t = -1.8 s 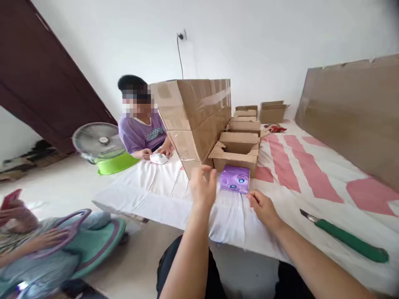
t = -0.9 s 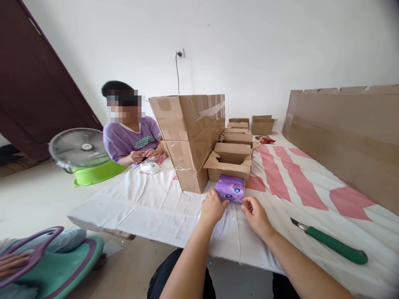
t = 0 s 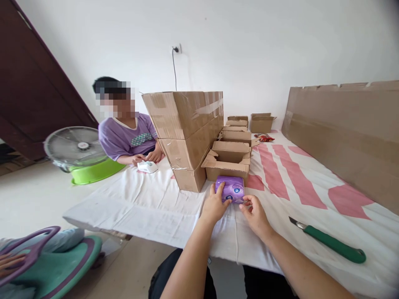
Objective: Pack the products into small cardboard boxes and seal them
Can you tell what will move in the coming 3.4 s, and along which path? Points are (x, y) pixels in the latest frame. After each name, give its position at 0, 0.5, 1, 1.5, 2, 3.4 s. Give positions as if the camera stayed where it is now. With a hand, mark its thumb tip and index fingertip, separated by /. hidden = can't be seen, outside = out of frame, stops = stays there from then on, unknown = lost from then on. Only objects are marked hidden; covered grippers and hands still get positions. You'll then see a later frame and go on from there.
purple tissue pack: (230, 189) (228, 190) (228, 189) (218, 185) (223, 182) (225, 182)
left hand: (229, 199)/(222, 182) (224, 200)/(221, 184) (222, 199)/(221, 182) (215, 194)/(210, 179) (217, 196)/(213, 181) (216, 197)/(214, 181)
right hand: (242, 204)/(243, 199) (223, 164)/(224, 159) (230, 165)/(236, 162) (219, 175)/(218, 168) (222, 199)/(216, 188) (223, 199)/(218, 188)

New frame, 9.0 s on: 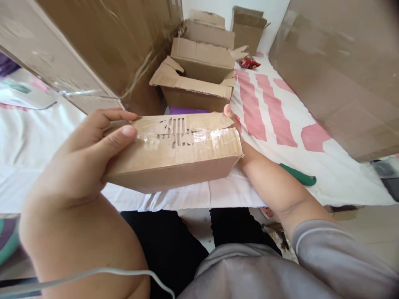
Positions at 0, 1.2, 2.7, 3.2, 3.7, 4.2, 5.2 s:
small taped cardboard box with torn label: (178, 151) (223, 159) (214, 176) (214, 170) (217, 169) (218, 166) (218, 169)
green utility knife: (296, 174) (296, 174) (262, 133) (296, 139) (311, 144) (338, 147) hidden
right hand: (232, 99)/(204, 126) (287, 146)/(262, 127) (211, 139)/(183, 138) (271, 147)/(235, 148) (285, 144)/(245, 147) (308, 147)/(263, 151) (282, 166)/(275, 170)

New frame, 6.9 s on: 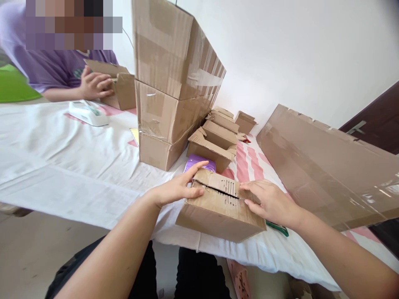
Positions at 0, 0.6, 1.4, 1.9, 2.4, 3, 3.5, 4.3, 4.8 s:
left hand: (206, 191)/(208, 163) (207, 188)/(203, 166) (208, 189)/(210, 178) (207, 189)/(210, 176) (207, 190)/(212, 180) (206, 191)/(212, 181) (206, 191)/(211, 183) stops
right hand: (248, 199)/(240, 191) (251, 194)/(243, 193) (251, 196)/(245, 193) (251, 194)/(243, 194) (248, 197)/(242, 200) (247, 194)/(245, 203) (241, 189)/(237, 195) (253, 188)/(246, 194) (241, 190)/(240, 194)

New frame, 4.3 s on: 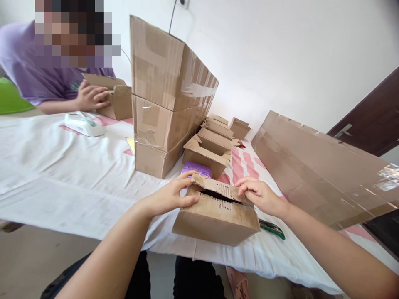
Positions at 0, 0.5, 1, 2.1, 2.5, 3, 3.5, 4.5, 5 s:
right hand: (246, 192)/(240, 198) (235, 194)/(234, 199) (258, 192)/(252, 195) (242, 201)/(234, 195) (243, 203)/(233, 196) (235, 194)/(232, 198) (243, 197)/(242, 201) (256, 196)/(255, 199) (267, 208)/(272, 213)

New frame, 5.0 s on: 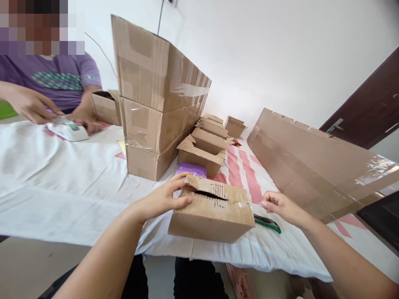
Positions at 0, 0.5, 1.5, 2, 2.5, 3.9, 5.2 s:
small taped cardboard box with torn label: (211, 208) (211, 208) (212, 206) (216, 210) (213, 206) (206, 200) (204, 200)
pink wet wipes pack with white lid: hidden hidden hidden (215, 213) (215, 211) (219, 179) (200, 153)
left hand: (195, 197)/(198, 189) (196, 197)/(197, 189) (188, 176)/(196, 170) (194, 221)/(195, 170) (183, 227)/(198, 178) (184, 207)/(186, 162) (189, 155)/(188, 152)
right hand: (261, 204)/(266, 208) (294, 254)/(290, 254) (251, 195)/(244, 199) (237, 225)/(234, 220) (236, 219)/(232, 208) (239, 185)/(226, 169) (211, 149)/(208, 142)

